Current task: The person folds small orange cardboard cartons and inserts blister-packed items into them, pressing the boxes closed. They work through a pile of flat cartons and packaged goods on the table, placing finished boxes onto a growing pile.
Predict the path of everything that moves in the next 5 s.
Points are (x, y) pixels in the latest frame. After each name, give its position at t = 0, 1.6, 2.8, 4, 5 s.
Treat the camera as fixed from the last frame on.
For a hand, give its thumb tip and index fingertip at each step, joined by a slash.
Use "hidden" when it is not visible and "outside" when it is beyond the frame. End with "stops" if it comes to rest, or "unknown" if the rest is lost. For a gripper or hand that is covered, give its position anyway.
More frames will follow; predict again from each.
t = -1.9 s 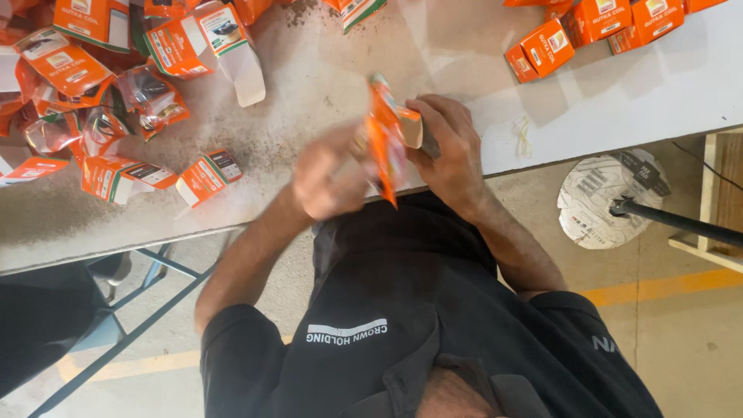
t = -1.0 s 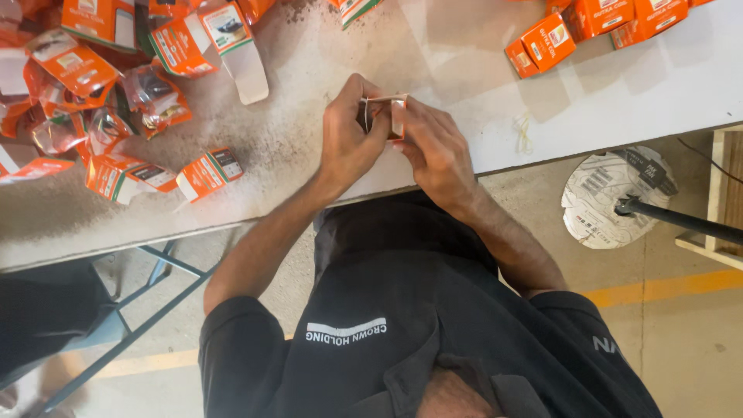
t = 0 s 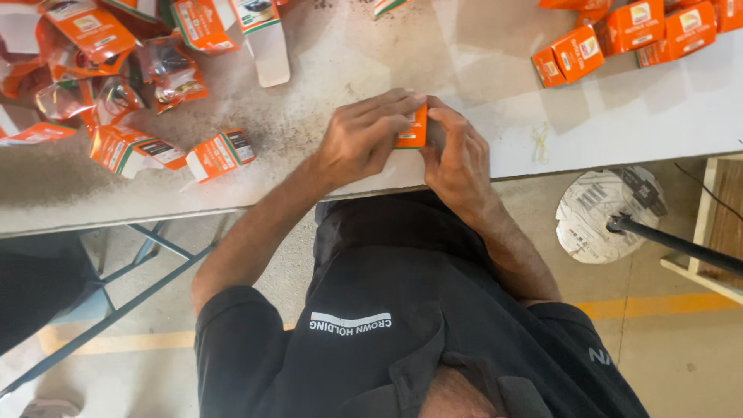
small orange carton: (410, 127) (543, 22) stops
small orange carton: (221, 156) (438, 103) (413, 98) (402, 107) (400, 110)
orange and green plastic packet: (387, 6) (421, 14) (409, 98) hidden hidden
left hand: (400, 124)/(403, 120) (388, 24)/outside (405, 119)/(413, 101) (400, 103)/(398, 98) (385, 143)/(382, 111)
right hand: (427, 140)/(435, 111) (424, 126)/(452, 72) (408, 142)/(429, 92) (403, 132)/(417, 115) (389, 125)/(414, 71)

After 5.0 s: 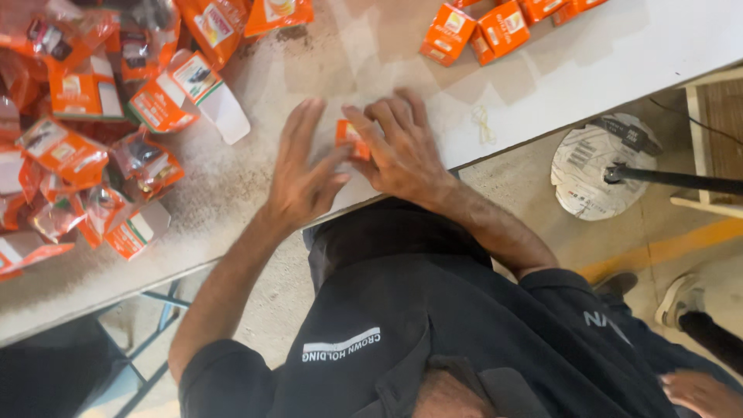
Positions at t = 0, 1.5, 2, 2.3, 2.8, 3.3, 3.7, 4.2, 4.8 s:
small orange carton: hidden hidden (384, 84) (394, 108) (390, 120) (375, 130) (372, 130) stops
orange and green plastic packet: (279, 13) (279, 13) (279, 13) (279, 13) (339, 39) (379, 142) (377, 133) (353, 123) hidden
left hand: (347, 172)/(337, 145) (331, 142)/(320, 120) (188, 121)/(142, 66) (288, 38)/(275, 10) (335, 66)/(340, 39) (383, 167)/(377, 151) (372, 134)/(363, 113) (361, 125)/(364, 109) (359, 124)/(358, 114)

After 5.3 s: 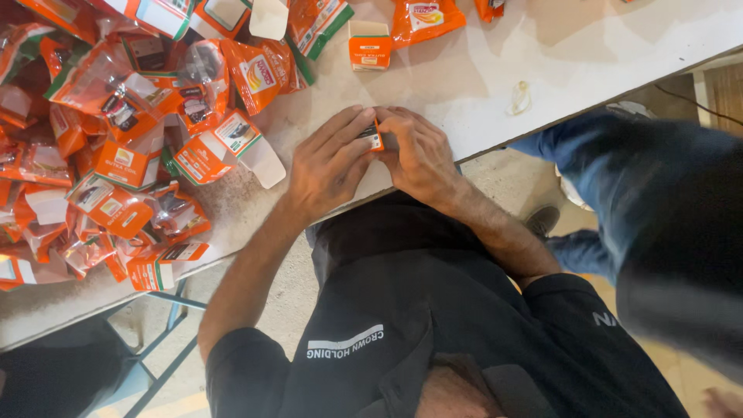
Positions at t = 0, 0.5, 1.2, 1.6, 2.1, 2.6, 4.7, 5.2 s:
small orange carton: (371, 136) (395, 121) (617, 31) (617, 31) (617, 31) (617, 31) hidden hidden
small orange carton: (369, 46) (369, 46) (428, 108) (442, 117) (390, 141) (377, 133) hidden hidden
orange and green plastic packet: (426, 19) (426, 19) (426, 19) (408, 56) (382, 138) (374, 137) hidden hidden
left hand: (365, 157)/(361, 143) (375, 154)/(359, 121) (421, 32)/outside (397, 57)/(411, 23) (377, 153)/(377, 150) (374, 129)/(358, 108) (368, 154)/(368, 129) (367, 151)/(368, 124)
right hand: (374, 149)/(385, 125) (402, 134)/(405, 110) (418, 142)/(438, 82) (427, 148)/(444, 102) (384, 152)/(384, 116) (379, 160)/(388, 113) unknown

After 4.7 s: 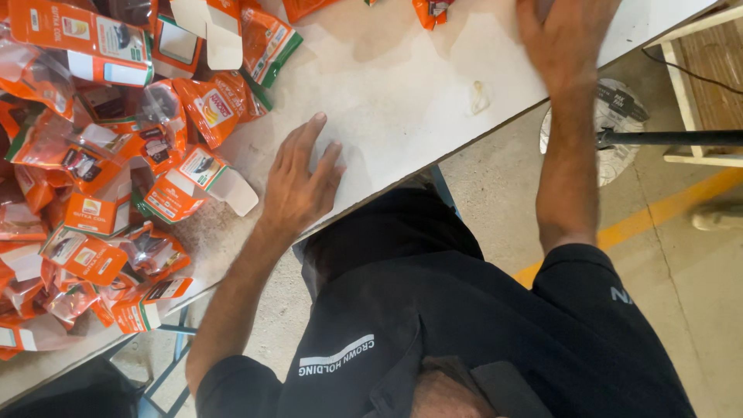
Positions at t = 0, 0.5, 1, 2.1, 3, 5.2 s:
orange and green plastic packet: (218, 106) (218, 106) (218, 106) (342, 152) (324, 134) hidden
left hand: (339, 166)/(335, 143) (338, 164)/(334, 138) (281, 139)/(276, 113) (348, 161)/(338, 139) (319, 143)/(326, 121) (336, 155)/(326, 144)

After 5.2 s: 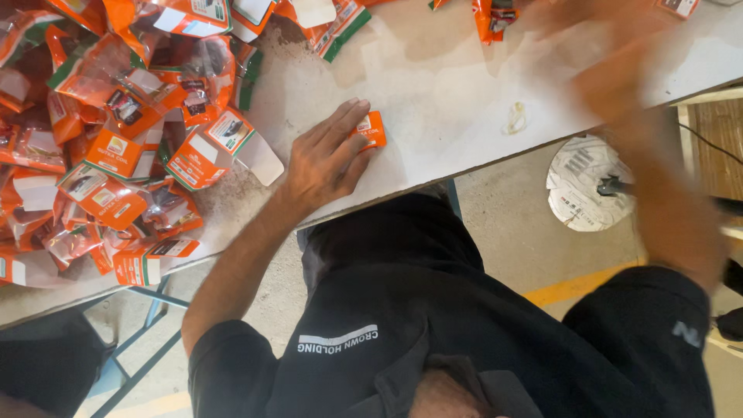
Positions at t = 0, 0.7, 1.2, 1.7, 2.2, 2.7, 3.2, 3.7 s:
small orange carton: (369, 130) (372, 137) (394, 90) (419, 38) stops
small orange carton: (231, 132) (231, 132) (233, 128) (388, 132) (377, 134) (370, 138) (358, 134) (358, 133)
orange and green plastic packet: (339, 30) (339, 30) (339, 30) (343, 12) (325, 67) (363, 144) (363, 134) hidden
left hand: (368, 152)/(362, 139) (371, 158)/(363, 154) (232, 151)/(216, 124) (319, 43)/(335, 4) (310, 96)/(327, 51) (367, 156)/(363, 131) (360, 121)/(353, 111) (357, 132)/(360, 117)
right hand: (503, 89)/outside (384, 153)/(374, 104) (398, 100)/(452, 28) (385, 159)/(388, 95) (377, 157)/(386, 110) (372, 159)/(371, 114) (369, 156)/(381, 112) (381, 155)/(363, 126)

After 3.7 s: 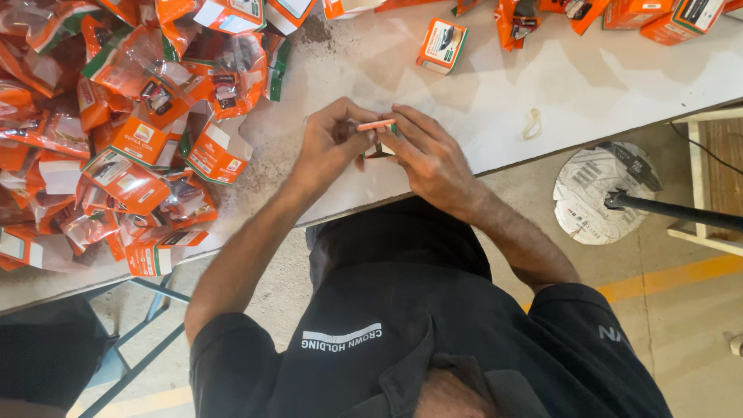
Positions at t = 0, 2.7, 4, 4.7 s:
small orange carton: (348, 7) (429, 111) (385, 122) (393, 129)
orange and green plastic packet: hidden outside (386, 126) hidden
left hand: (374, 135)/(378, 121) (416, 0)/outside (383, 114)/(372, 112) (391, 153)/(385, 139)
right hand: (397, 159)/(381, 130) (427, 137)/(446, 93) (390, 153)/(408, 109) (400, 146)/(415, 125)

